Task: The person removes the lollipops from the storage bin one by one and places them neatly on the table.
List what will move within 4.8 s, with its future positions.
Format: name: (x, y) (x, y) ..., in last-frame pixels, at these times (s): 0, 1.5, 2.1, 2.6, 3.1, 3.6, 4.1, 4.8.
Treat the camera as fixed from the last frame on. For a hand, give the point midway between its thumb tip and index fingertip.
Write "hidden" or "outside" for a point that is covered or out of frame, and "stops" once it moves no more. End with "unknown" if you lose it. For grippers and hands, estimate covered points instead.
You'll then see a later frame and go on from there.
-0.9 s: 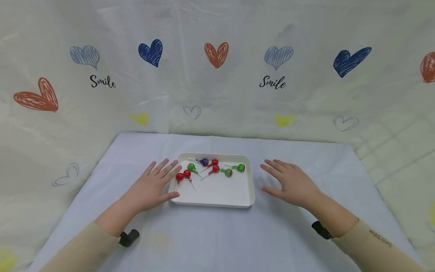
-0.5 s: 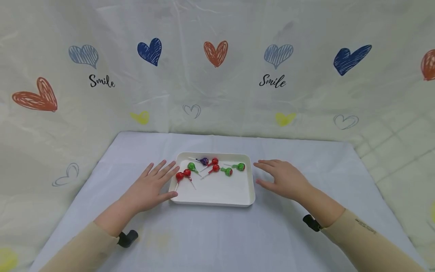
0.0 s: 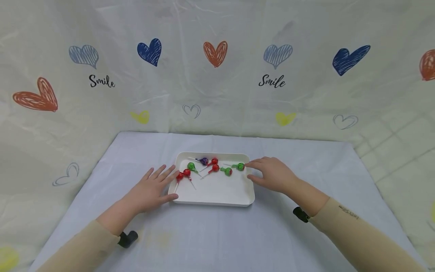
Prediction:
green lollipop: (227, 172) (227, 171) (229, 169) (234, 164) (236, 170) (234, 178) stops
right hand: (253, 173) (233, 172) (235, 172) (242, 167) (242, 172) (238, 180) (239, 176) (239, 180)

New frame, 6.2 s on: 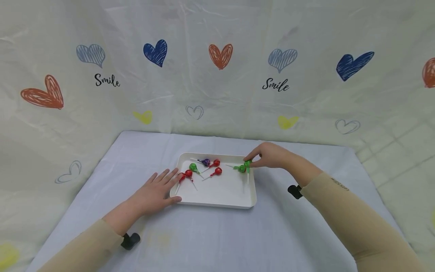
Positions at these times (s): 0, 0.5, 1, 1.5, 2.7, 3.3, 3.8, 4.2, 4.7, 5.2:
green lollipop: (247, 165) (265, 170) (261, 181) stops
green lollipop: (241, 168) (241, 168) (241, 168) (241, 168) (241, 168) (241, 168) (241, 167) (241, 168) (238, 177) (236, 180)
right hand: (253, 165) (270, 171) (267, 181) (265, 182) (251, 167) (246, 169) (246, 170) (247, 171) (244, 180) (240, 182)

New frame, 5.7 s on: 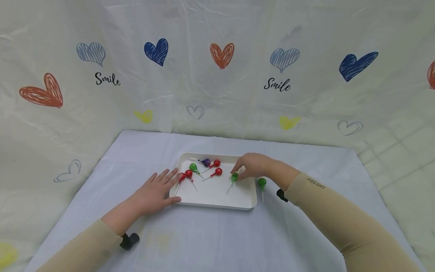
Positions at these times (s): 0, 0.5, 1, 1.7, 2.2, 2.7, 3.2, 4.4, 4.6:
green lollipop: (235, 178) (234, 178) (233, 179) (236, 173) (247, 168) (275, 172) (273, 183) stops
right hand: (240, 178) (240, 177) (239, 180) (241, 174) (253, 169) (280, 173) (279, 184) (277, 175) (275, 172)

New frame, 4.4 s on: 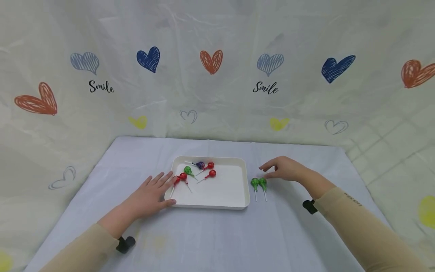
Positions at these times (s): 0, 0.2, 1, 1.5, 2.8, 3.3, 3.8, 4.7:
red lollipop: (212, 174) (212, 174) (212, 174) (212, 174) (216, 176) (220, 177) (219, 177) (221, 173)
right hand: (269, 174) (266, 172) (234, 168) (220, 169) (220, 179) (223, 177) (223, 177) (225, 174)

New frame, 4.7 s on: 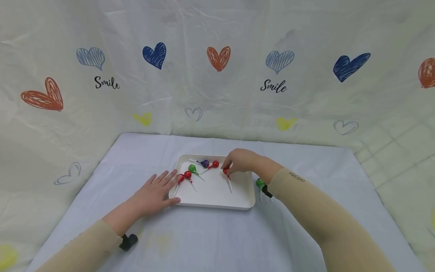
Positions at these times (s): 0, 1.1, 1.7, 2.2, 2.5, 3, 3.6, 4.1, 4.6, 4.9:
red lollipop: (226, 172) (260, 171) (279, 179) (277, 182) (276, 182) (276, 183) (277, 183) (277, 183) (277, 183) hidden
right hand: (230, 174) (265, 172) (284, 180) (281, 183) (281, 183) (281, 183) (279, 176) (266, 169) (246, 165) (232, 165)

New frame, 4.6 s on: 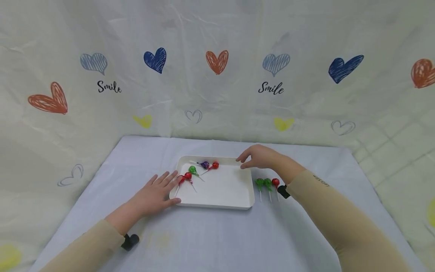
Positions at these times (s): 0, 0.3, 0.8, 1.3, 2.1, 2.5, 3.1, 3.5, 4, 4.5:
red lollipop: (215, 165) (215, 165) (214, 166) (215, 165) (221, 177) (221, 176) (221, 176) (222, 176) (223, 172) (228, 168)
right hand: (245, 166) (231, 165) (221, 167) (219, 168) (226, 178) (226, 176) (226, 177) (226, 177) (227, 173) (233, 170)

